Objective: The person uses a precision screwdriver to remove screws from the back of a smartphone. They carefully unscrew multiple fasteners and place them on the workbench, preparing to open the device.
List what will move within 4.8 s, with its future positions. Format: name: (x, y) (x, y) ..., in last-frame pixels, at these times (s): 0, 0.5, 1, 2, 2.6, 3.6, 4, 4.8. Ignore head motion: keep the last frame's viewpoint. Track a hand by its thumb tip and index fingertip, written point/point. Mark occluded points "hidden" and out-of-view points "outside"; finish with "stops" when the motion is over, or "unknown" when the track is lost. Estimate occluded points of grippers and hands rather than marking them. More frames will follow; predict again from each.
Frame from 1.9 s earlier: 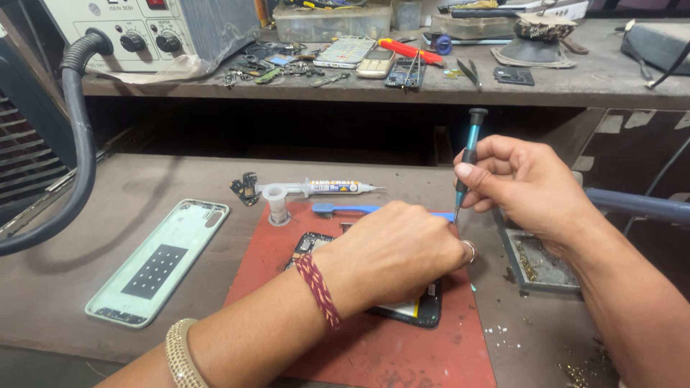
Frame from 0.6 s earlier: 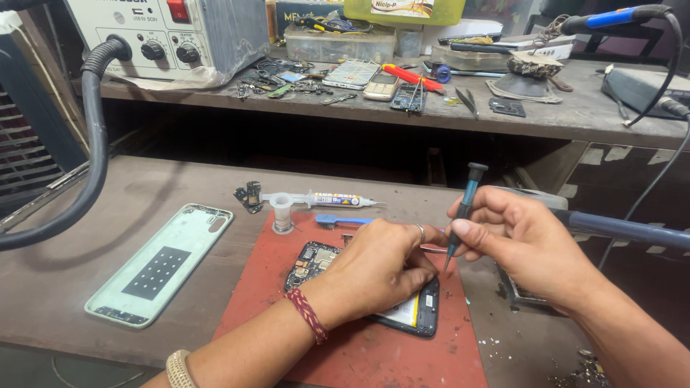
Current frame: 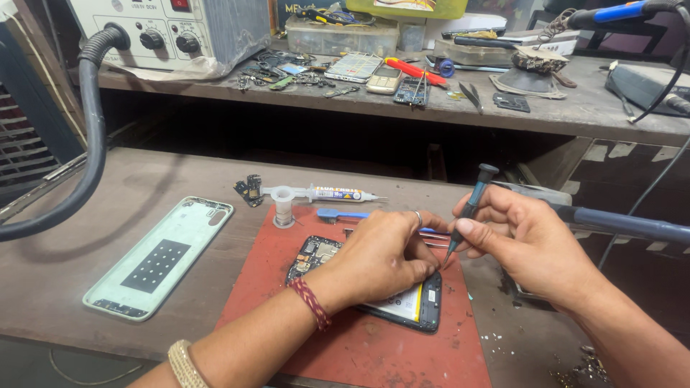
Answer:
teal and black precision screwdriver: (466, 214) (485, 201) (487, 205) (478, 209) (480, 213) (472, 222) stops
left hand: (427, 268)/(444, 234) (441, 267)/(439, 256) (425, 265)/(430, 259) (424, 264)/(422, 265) (415, 268)/(416, 272) (426, 271)/(432, 265) stops
right hand: (462, 224)/(456, 217) (480, 207)/(473, 202) (482, 211)/(475, 205) (472, 216)/(465, 212) (475, 219)/(469, 210) (463, 230)/(459, 222) stops

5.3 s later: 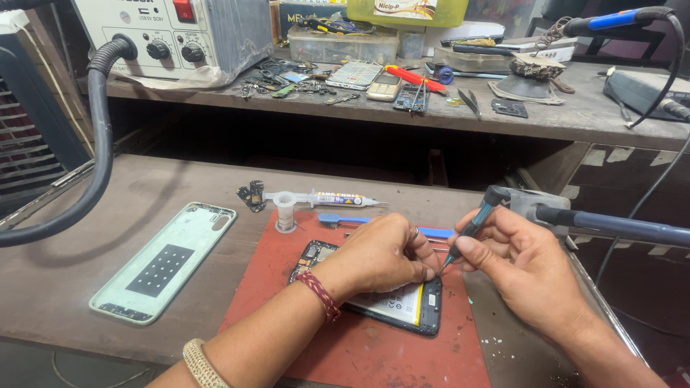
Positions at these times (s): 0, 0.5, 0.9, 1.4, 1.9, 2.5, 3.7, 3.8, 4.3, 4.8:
teal and black precision screwdriver: (469, 230) (471, 230) (477, 224) (476, 223) (483, 229) (481, 227) (481, 227) (482, 227) (469, 231) (470, 230)
left hand: (427, 278)/(432, 272) (424, 276)/(427, 271) (438, 310)/(440, 308) (423, 312)/(419, 297) (429, 274)/(424, 264) (419, 269)/(425, 270) (426, 264)/(426, 257) (418, 269)/(420, 262) stops
right hand: (462, 241)/(456, 229) (466, 241)/(461, 230) (467, 234)/(465, 229) (465, 235)/(464, 229) (474, 236)/(472, 231) (474, 235)/(468, 231) (475, 237)/(471, 230) (477, 235)/(471, 225) (468, 240)/(460, 224) (467, 242)/(458, 226)

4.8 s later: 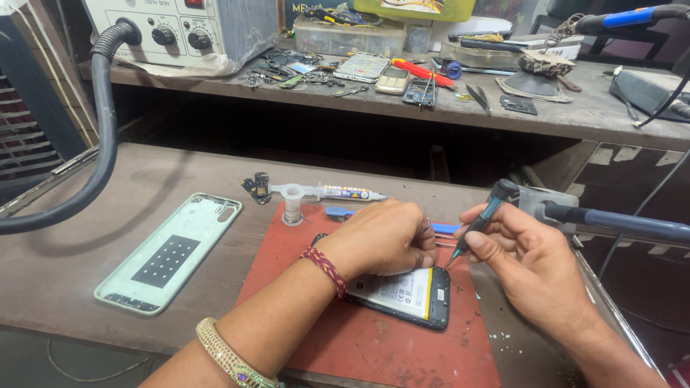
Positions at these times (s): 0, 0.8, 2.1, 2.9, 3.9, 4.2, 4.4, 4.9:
teal and black precision screwdriver: (475, 225) (477, 225) (462, 224) (458, 220) (462, 222) (458, 221) (462, 224) (464, 221)
left hand: (424, 263)/(428, 257) (421, 262)/(427, 259) (466, 217)/(470, 210) (461, 214)/(467, 210) (467, 229)/(459, 209) (462, 223)/(465, 214) (468, 220)/(474, 218) (464, 220)/(462, 204)
right hand: (472, 237)/(464, 221) (474, 237)/(462, 220) (469, 237)/(447, 224) (456, 237)/(447, 200) (457, 242)/(449, 232) (460, 242)/(448, 213) (459, 243)/(448, 213) (457, 248)/(452, 236)

